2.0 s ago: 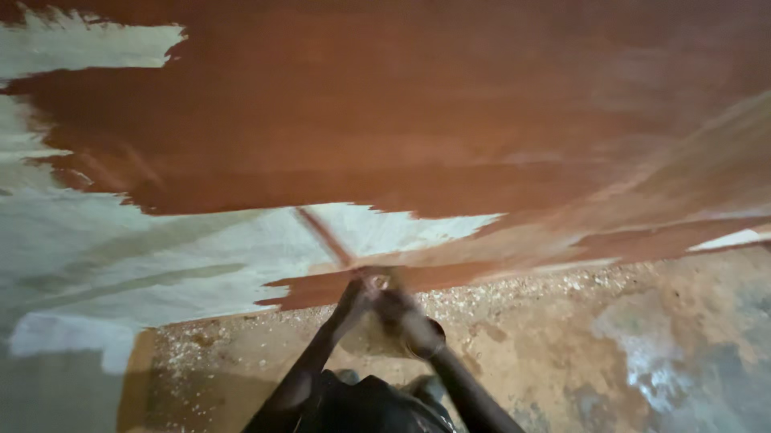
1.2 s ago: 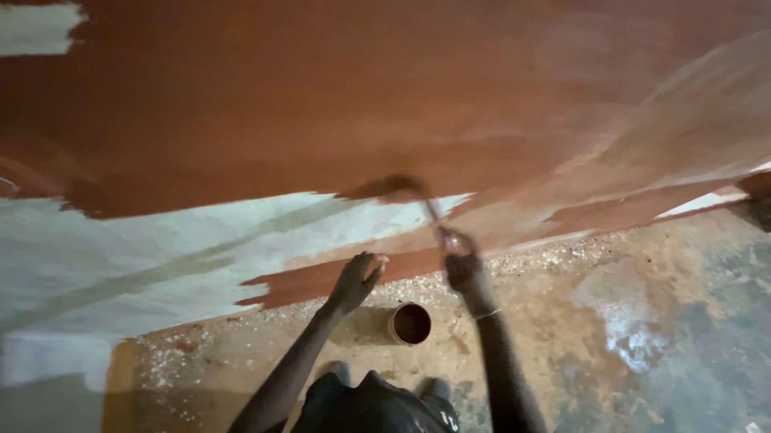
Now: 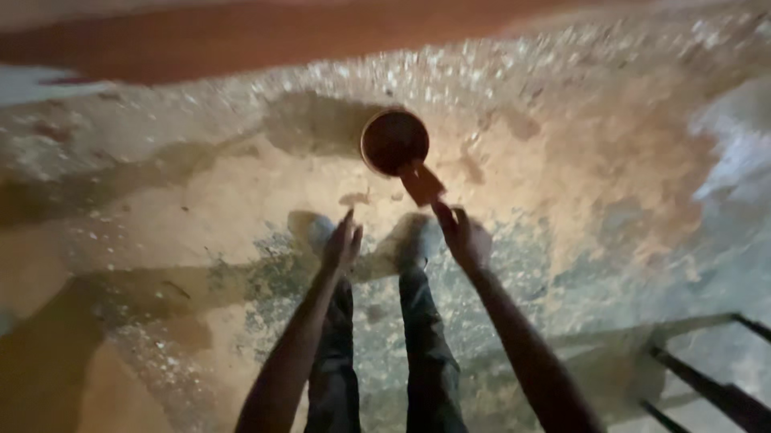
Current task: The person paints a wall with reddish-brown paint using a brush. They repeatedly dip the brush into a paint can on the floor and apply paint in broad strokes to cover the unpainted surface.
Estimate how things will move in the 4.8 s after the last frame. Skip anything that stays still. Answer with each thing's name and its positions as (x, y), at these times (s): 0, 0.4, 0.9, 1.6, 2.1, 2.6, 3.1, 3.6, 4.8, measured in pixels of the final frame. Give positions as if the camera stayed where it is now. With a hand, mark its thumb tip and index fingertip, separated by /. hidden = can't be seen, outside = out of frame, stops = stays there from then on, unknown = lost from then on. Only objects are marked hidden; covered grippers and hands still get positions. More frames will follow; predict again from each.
paintbrush with red handle: (428, 195) (399, 151) (400, 139) (442, 157) (416, 166) (455, 181) (441, 169) (416, 186) (436, 194)
left hand: (363, 226)/(352, 204) (362, 192)/(363, 161) (361, 188)/(364, 160) (357, 185)/(365, 156) (364, 185)/(376, 149) (360, 189)/(370, 150) (358, 192)/(371, 154) (359, 196)/(371, 157) (340, 183)/(297, 145)
right hand: (441, 215)/(451, 213) (404, 155)/(410, 150) (402, 147)/(406, 135) (459, 176)/(463, 171) (434, 190)/(422, 201) (463, 206)/(454, 215) (449, 196)/(455, 194) (437, 214)/(428, 217) (456, 230)/(451, 226)

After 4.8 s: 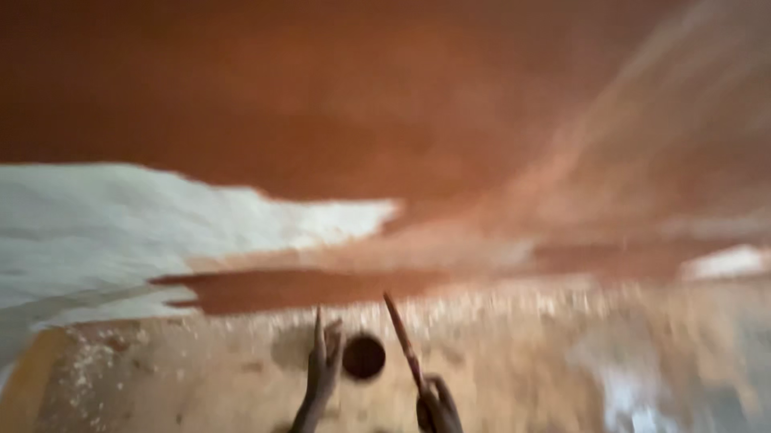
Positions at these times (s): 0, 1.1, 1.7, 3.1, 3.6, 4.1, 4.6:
paintbrush with red handle: (407, 346) (232, 284) (103, 262) outside outside outside outside
left hand: (342, 327)/(318, 302) (51, 324)/(44, 292) (33, 278)/(41, 251) (5, 263)/(33, 240) (30, 269)/(56, 247) (30, 271)/(63, 250) (41, 278)/(69, 259)
right hand: (424, 376)/(420, 374) (245, 340)/(242, 327) (110, 317)/(108, 303) outside outside outside outside

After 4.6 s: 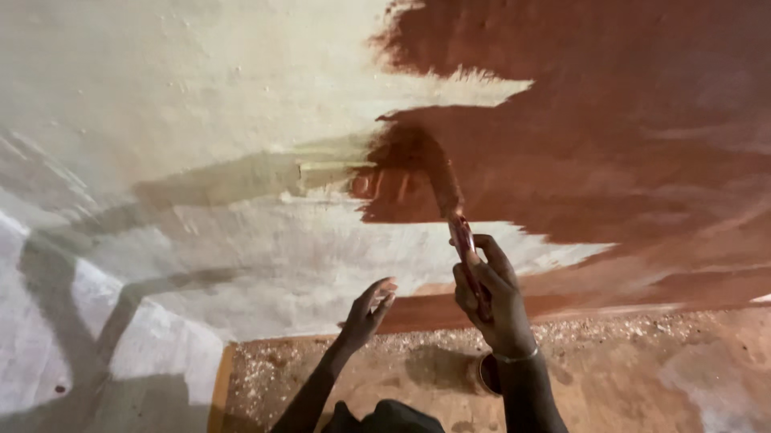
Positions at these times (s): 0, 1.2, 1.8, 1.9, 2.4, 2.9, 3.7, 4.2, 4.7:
paintbrush with red handle: (453, 207) (361, 253) (372, 243) (393, 240) (383, 231) (508, 231) (397, 240) (480, 254) (535, 257)
left hand: (392, 299)/(392, 281) (393, 296)/(396, 282) (395, 304)/(391, 283) (396, 304)/(392, 283) (396, 303)/(397, 286) (397, 307)/(399, 289) (401, 311)/(401, 294) (399, 314)/(402, 297) (405, 309)/(408, 290)
right hand: (473, 263)/(458, 252) (393, 294)/(384, 289) (402, 285)/(393, 282) (421, 282)/(411, 279) (408, 287)/(402, 279) (502, 273)/(485, 266) (423, 292)/(400, 312) (463, 299)/(456, 294) (527, 296)/(511, 296)

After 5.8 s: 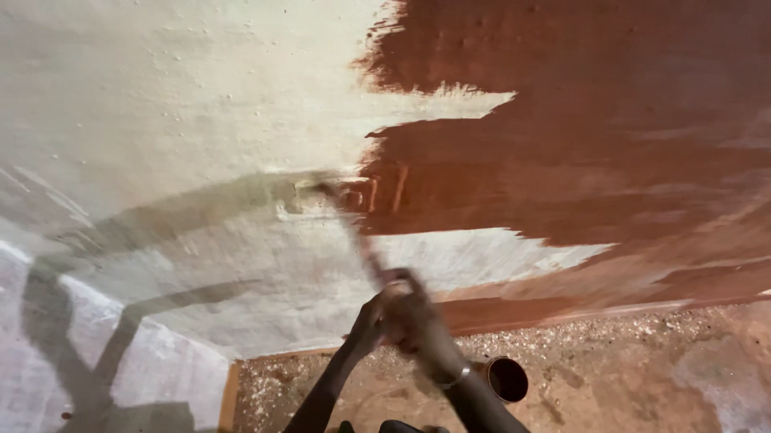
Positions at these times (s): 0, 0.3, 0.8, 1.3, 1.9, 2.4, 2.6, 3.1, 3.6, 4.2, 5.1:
paintbrush with red handle: (364, 248) (503, 218) (513, 230) (402, 234) (395, 243) (360, 284) (424, 248) (348, 284) (459, 258) (539, 235) (406, 267)
left hand: (401, 309)/(401, 288) (394, 310)/(395, 291) (397, 312)/(398, 293) (394, 313)/(396, 294) (397, 312)/(398, 292) (387, 322)/(390, 306) (386, 322)/(389, 303) (380, 314)/(389, 311) (390, 324)/(395, 308) (418, 313)/(418, 297) (427, 308)/(427, 294)
right hand: (390, 298)/(383, 292) (483, 267)/(480, 254) (508, 263)/(498, 261) (424, 275)/(410, 277) (430, 287)/(420, 279) (398, 322)/(391, 309) (449, 287)/(434, 284) (376, 319)/(367, 311) (453, 311)/(449, 302) (534, 277)/(523, 275) (449, 301)/(434, 298)

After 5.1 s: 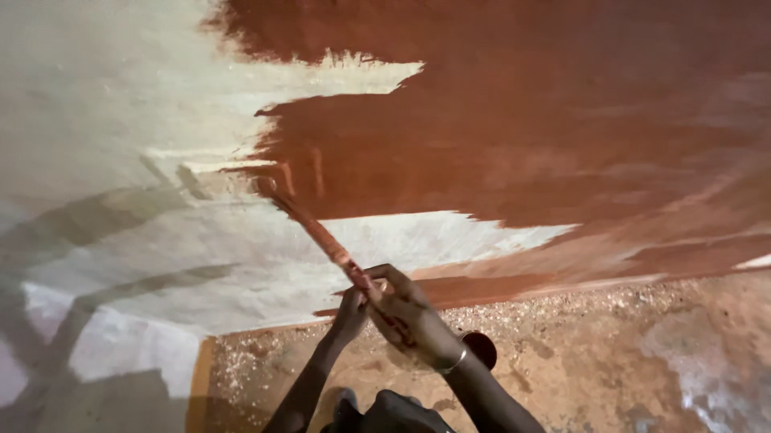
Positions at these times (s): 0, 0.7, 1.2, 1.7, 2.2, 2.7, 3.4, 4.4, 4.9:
paintbrush with red handle: (335, 251) (374, 226) (473, 210) (550, 224) (387, 217) (318, 214) (260, 229) (533, 217) (438, 213)
left hand: (381, 288)/(384, 274) (371, 289)/(376, 273) (377, 290)/(382, 279) (383, 290)/(386, 274) (385, 285)/(388, 274) (358, 283)/(370, 269) (357, 279)/(366, 263) (370, 254)/(375, 234) (401, 254)/(403, 236)
right hand: (377, 287)/(365, 283) (402, 275)/(386, 263) (483, 248)/(462, 246) (546, 246)/(529, 242) (421, 267)/(399, 256) (341, 269)/(329, 274) (295, 276)/(285, 267) (522, 242)/(500, 230) (462, 257)/(437, 257)

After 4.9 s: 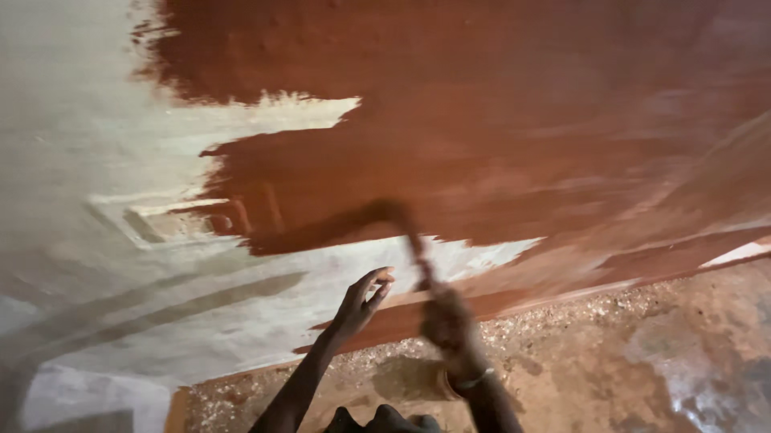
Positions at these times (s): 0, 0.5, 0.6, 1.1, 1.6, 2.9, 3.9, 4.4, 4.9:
paintbrush with red handle: (417, 247) (370, 294) (423, 262) (504, 241) (513, 249) (484, 364) (449, 325) (468, 331) (484, 324)
left hand: (387, 289)/(388, 270) (440, 303)/(431, 279) (438, 306)/(429, 284) (426, 320)/(420, 303) (423, 348)/(418, 333) (455, 404)/(445, 395) (434, 361)/(433, 339) stops
right hand: (444, 287)/(420, 290) (419, 315)/(409, 309) (448, 294)/(435, 290) (486, 300)/(476, 308) (534, 278)/(526, 284) (501, 374)/(506, 374) (449, 330)/(451, 328) (485, 341)/(487, 338) (499, 339)/(501, 336)

